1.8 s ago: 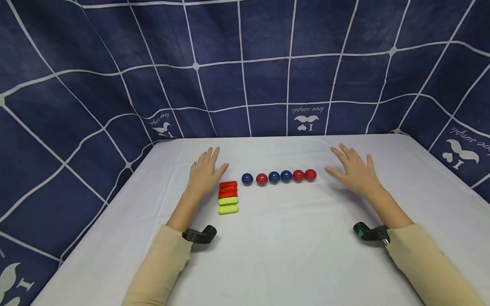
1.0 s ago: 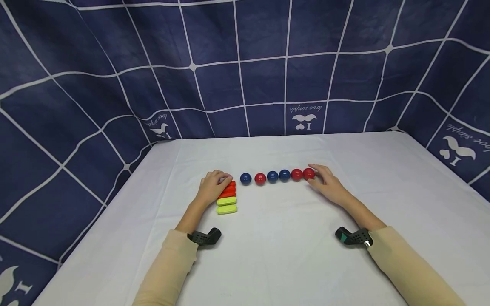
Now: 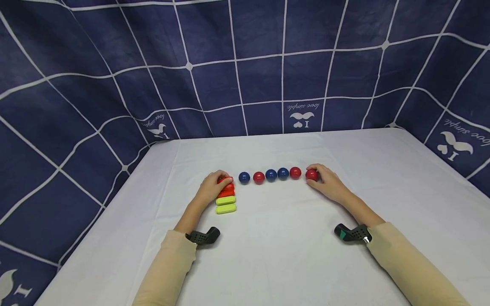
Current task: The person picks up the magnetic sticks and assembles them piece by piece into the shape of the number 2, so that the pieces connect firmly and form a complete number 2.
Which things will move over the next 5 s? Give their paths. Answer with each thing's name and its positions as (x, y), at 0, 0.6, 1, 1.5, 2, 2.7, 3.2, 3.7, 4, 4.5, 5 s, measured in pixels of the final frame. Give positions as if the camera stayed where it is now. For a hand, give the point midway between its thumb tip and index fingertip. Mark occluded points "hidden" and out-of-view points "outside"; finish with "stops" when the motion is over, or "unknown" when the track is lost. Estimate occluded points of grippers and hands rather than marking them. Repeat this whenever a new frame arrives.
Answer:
red magnetic stick: (226, 180) (276, 191) (275, 194) (274, 194) (275, 195) (276, 196) (276, 197) (278, 196) (282, 193) stops
red magnetic ball: (312, 175) (317, 173) (314, 174) (297, 194) (293, 195) (292, 193) (292, 197) (294, 194) (297, 192) stops
left hand: (227, 179) (278, 190) (275, 195) (274, 195) (276, 196) (276, 197) (276, 197) (276, 198) (268, 194) (246, 173) (247, 179)
right hand: (307, 176) (311, 172) (310, 170) (291, 193) (287, 196) (286, 194) (285, 198) (287, 195) (289, 193) stops

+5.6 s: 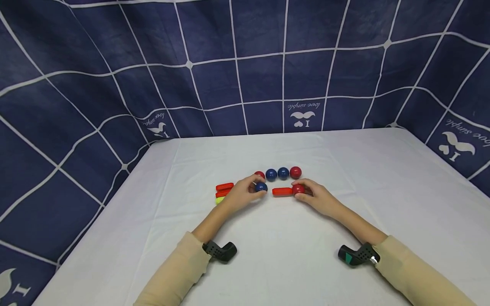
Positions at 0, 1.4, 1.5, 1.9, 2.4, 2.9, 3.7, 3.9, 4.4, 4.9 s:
red magnetic stick: (224, 186) (224, 186) (224, 186) (224, 186) (224, 186) (226, 186) (224, 178) (229, 173) (267, 189) (289, 210)
left hand: (264, 190) (266, 195) (266, 195) (266, 194) (237, 174) (226, 182) (225, 180) (231, 175) (268, 189) (292, 210)

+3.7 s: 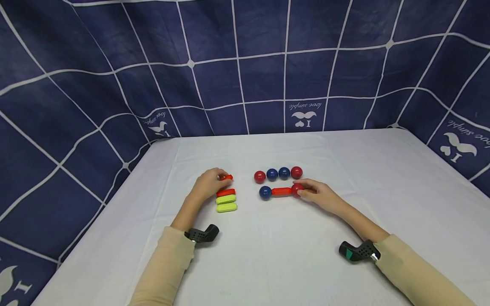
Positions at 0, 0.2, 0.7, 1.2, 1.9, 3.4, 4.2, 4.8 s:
red magnetic stick: (225, 178) (230, 173) (268, 189) (290, 210) (300, 205) stops
red magnetic ball: (260, 177) (260, 177) (260, 177) (260, 177) (260, 177) (260, 177) (257, 174) (280, 181)
left hand: (226, 180) (232, 174) (270, 188) (293, 209) (302, 206) (263, 172) (257, 172) (282, 182)

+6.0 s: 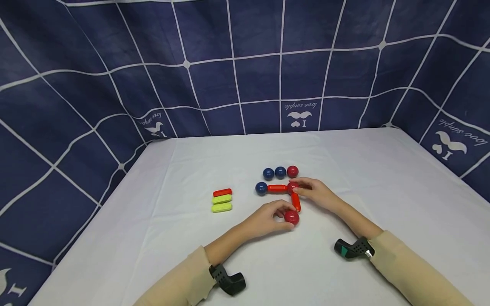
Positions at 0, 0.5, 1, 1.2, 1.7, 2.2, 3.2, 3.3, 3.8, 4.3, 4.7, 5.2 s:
red magnetic stick: (222, 192) (222, 192) (222, 192) (222, 192) (222, 192) (222, 192) (223, 192) (223, 191) (224, 190) (249, 189) (274, 210) (280, 215)
left hand: (295, 221) (294, 221) (296, 221) (297, 219) (296, 216) (287, 208) (224, 192) (224, 192) (224, 193) (251, 194) (277, 215) (283, 221)

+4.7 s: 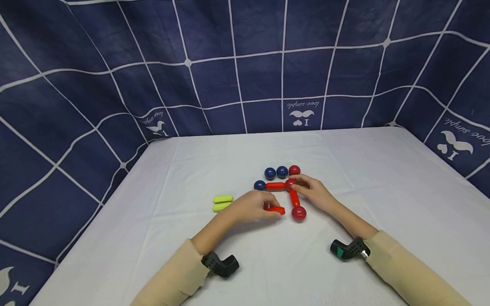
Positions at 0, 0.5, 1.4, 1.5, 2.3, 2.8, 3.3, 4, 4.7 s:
left hand: (278, 215) (284, 221) (286, 219) (286, 219) (286, 214) (284, 209) (266, 173) (271, 172) (267, 176)
right hand: (288, 183) (288, 183) (293, 185) (296, 186) (299, 210) stops

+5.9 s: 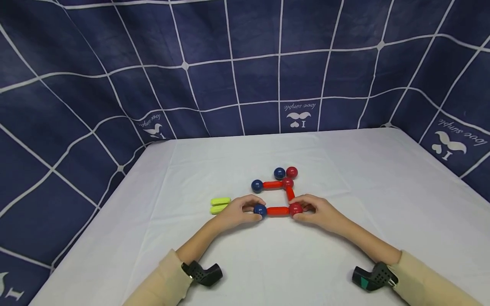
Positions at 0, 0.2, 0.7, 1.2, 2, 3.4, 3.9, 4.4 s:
yellow-green magnetic stick: (220, 201) (220, 201) (220, 201) (221, 200) (221, 198) (258, 232) stops
left hand: (262, 213) (262, 213) (263, 213) (241, 194) (222, 201) (257, 233) stops

